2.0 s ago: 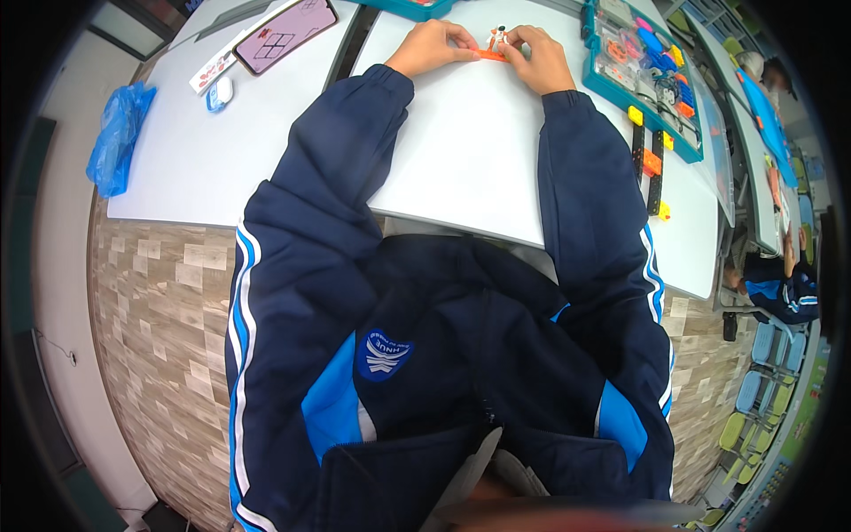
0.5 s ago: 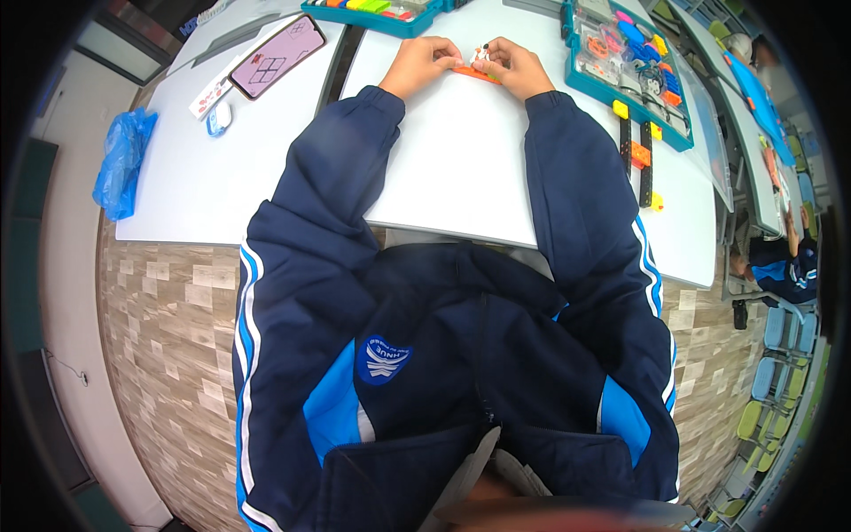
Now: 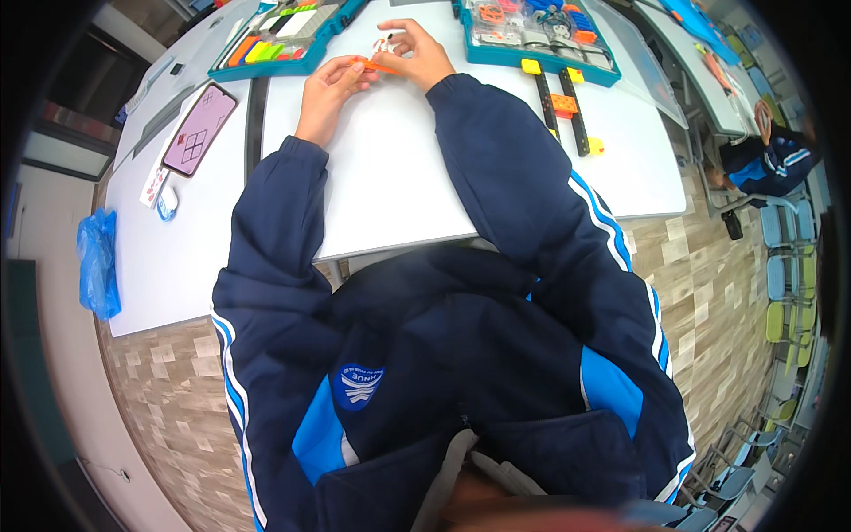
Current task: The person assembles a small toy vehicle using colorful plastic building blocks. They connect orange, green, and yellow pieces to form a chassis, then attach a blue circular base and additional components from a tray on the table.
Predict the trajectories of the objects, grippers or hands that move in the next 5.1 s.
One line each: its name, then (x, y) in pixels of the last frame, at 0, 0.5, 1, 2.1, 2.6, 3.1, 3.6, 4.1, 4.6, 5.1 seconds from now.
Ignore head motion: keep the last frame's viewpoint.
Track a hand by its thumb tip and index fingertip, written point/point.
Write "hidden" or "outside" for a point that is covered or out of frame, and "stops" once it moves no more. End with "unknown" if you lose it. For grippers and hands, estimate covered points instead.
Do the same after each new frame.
orange plate with green block: (376, 65) (378, 66) (355, 52) (395, 60) (400, 65) (393, 67) (394, 69) (369, 58) (398, 72) (408, 85)
small white and orange toy figure: (383, 45) (376, 48) (348, 34) (397, 46) (408, 53) (410, 51) (413, 57) (444, 29) (437, 38) (436, 47)
black beam chassis with yellow and orange blocks: (564, 105) (564, 105) (494, 110) (411, 94) stops
left hand: (359, 65)/(365, 62) (357, 62)/(363, 62) (335, 54)/(340, 53) (382, 66)/(379, 58) (382, 57)/(391, 50) (380, 55)/(392, 49) (388, 59)/(403, 61) (360, 50)/(377, 50) (396, 66)/(405, 64) (406, 72)/(412, 70)
right hand: (373, 59)/(382, 29) (513, 86)/(547, 67) (517, 130)/(507, 78) (401, 53)/(384, 41) (405, 46)/(405, 41) (408, 63)/(406, 55) (403, 69)/(405, 71) (437, 37)/(430, 43) (415, 53)/(410, 56) (409, 60)/(410, 61)

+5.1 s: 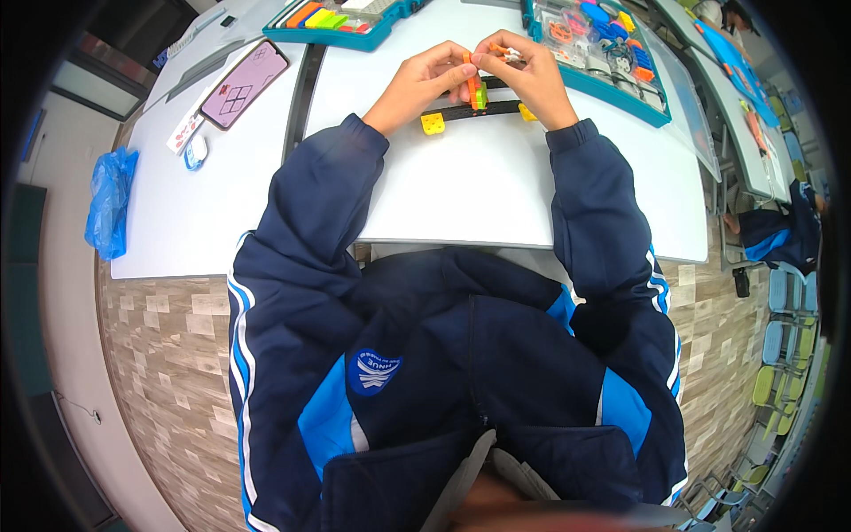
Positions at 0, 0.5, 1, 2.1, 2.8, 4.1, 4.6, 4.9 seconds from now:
orange plate with green block: (472, 84) (476, 80) (462, 62) (471, 58) (470, 55) (458, 52) (465, 55) (467, 59)
small white and orange toy figure: (507, 53) (515, 49) (537, 42) (515, 57) (513, 53) (507, 57) (504, 61) (500, 64)
left hand: (474, 71)/(479, 70) (475, 66)/(480, 68) (453, 49)/(464, 51) (471, 68)/(471, 58) (475, 67)/(471, 57) (447, 43)/(466, 45) (457, 52)/(469, 50) (459, 57)/(469, 55)
right hand: (478, 60)/(478, 60) (484, 53)/(479, 55) (505, 43)/(503, 44) (478, 59)/(487, 59) (480, 55)/(482, 58) (477, 56)/(476, 47) stops

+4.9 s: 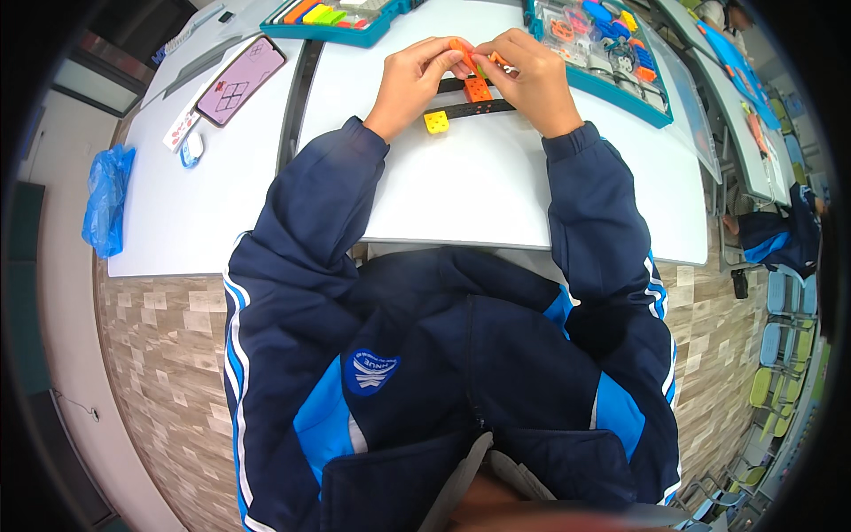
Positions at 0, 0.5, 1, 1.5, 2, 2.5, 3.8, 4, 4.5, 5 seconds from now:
orange plate with green block: (467, 56) (465, 53) (471, 59) (466, 57) (471, 61) (472, 67) (475, 75) (473, 76) (472, 72) (469, 69)
small white and orange toy figure: (500, 61) (498, 63) (543, 45) (535, 42) (519, 48) (498, 61) (498, 64) (497, 65) (498, 62) (493, 57)
left hand: (458, 54)/(469, 51) (459, 54)/(469, 51) (459, 48)/(476, 50) (454, 46)/(473, 48) (459, 48)/(477, 52) stops
right hand: (481, 58)/(478, 49) (477, 57)/(476, 51) (523, 51)/(510, 28) (516, 48)/(503, 29) (498, 54)/(491, 39) (496, 67)/(485, 48) (490, 64)/(485, 60) stops

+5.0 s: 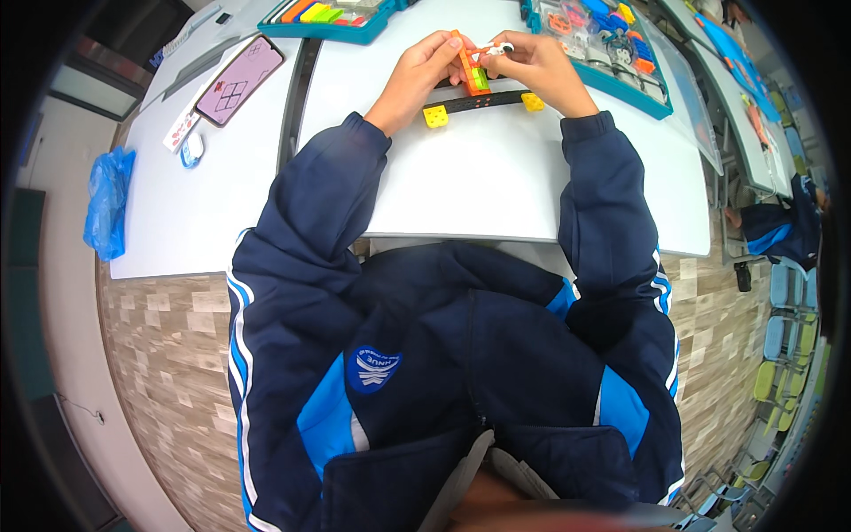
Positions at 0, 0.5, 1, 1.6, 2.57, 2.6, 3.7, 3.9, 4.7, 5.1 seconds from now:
orange plate with green block: (467, 63) (464, 57) (463, 52) (468, 61) (475, 69) (475, 67) (468, 81) stops
small white and orange toy figure: (491, 51) (486, 39) (481, 34) (482, 42) (486, 48) (486, 47) (475, 62) stops
left hand: (458, 42)/(478, 51) (454, 34)/(473, 47) (454, 36)/(465, 41) (454, 45)/(464, 45) (466, 64)/(467, 61) (465, 64)/(468, 61) (451, 70)/(449, 61) (461, 86)/(456, 71) stops
right hand: (483, 58)/(483, 57) (485, 47)/(479, 54) (477, 45)/(479, 46) (473, 55)/(481, 53) (484, 50)/(484, 50) (488, 47)/(485, 46) (483, 70)/(488, 65) (481, 73)/(486, 62) (499, 80)/(499, 60) (501, 74)/(499, 60)

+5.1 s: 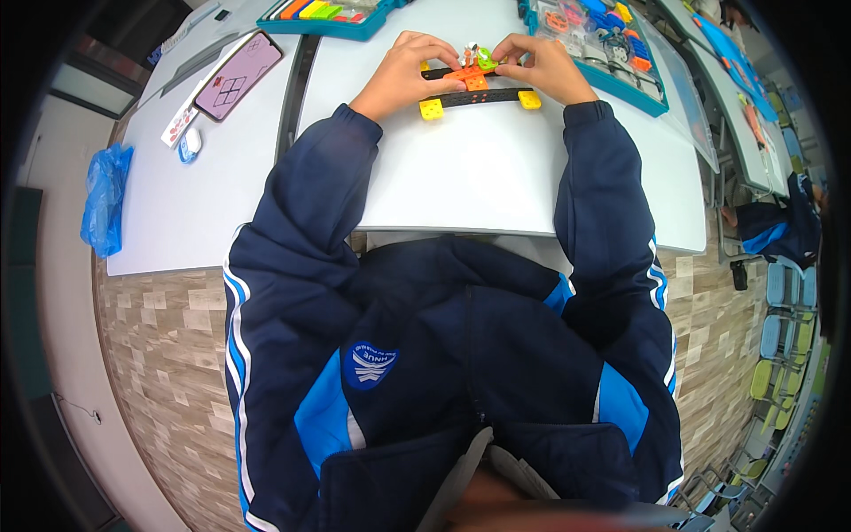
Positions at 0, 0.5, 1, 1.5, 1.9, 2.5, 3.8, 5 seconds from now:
orange plate with green block: (468, 72) (471, 71) (490, 68) (491, 65) (494, 56) (493, 54) (477, 67) (478, 66)
small white and orange toy figure: (471, 56) (471, 55) (496, 53) (496, 50) (503, 39) (498, 38) (486, 51) (482, 50)
black beam chassis with yellow and orange blocks: (475, 82) (473, 83) (478, 81) (477, 80) (477, 79) (460, 65) (464, 77) (464, 76)
left hand: (459, 87)/(454, 67) (454, 86)/(449, 70) (463, 82)/(459, 62) (454, 70)/(457, 62) (454, 69)/(456, 62) (443, 63)/(436, 58) (449, 63)/(437, 78) (458, 62)/(435, 83)
right hand: (498, 71)/(496, 57) (493, 58)/(489, 40) (511, 70)/(507, 51) (510, 65)/(506, 44) (513, 58)/(514, 40) (512, 58)/(513, 42) (502, 68)/(498, 50) (503, 75)/(491, 47)

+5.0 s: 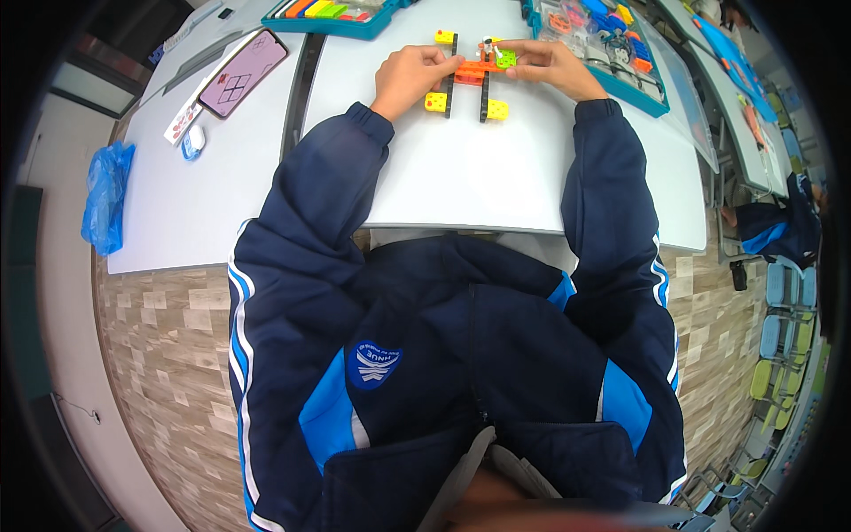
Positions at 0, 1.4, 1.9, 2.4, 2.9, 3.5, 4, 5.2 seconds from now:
left hand: (463, 62)/(440, 83) (471, 71)/(467, 60) stops
right hand: (507, 75)/(496, 48) (486, 43)/(481, 31) (484, 40)/(480, 28) (485, 44)/(480, 30) (483, 42)/(483, 31) (495, 44)/(484, 44) (492, 48)/(481, 46) (483, 50)/(491, 42)

